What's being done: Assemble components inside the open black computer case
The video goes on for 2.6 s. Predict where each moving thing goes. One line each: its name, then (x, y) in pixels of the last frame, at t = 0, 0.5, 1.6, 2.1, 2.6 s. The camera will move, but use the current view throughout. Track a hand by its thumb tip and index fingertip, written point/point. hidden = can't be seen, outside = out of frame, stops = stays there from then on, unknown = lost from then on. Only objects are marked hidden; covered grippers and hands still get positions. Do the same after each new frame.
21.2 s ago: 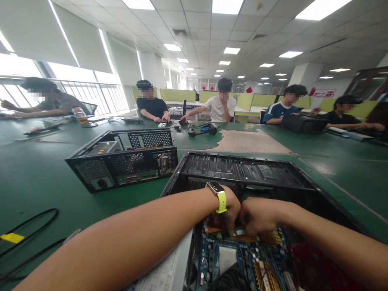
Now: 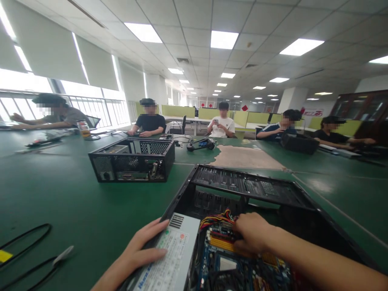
black computer case with perforated panel: (133, 159) (133, 159) (133, 159) (135, 159) (177, 214)
black computer case with blue motherboard and silver power supply: (246, 234) (312, 213) (324, 190) stops
right hand: (239, 246)/(242, 238) (255, 205)/(259, 209) (273, 210)/(273, 220) unknown

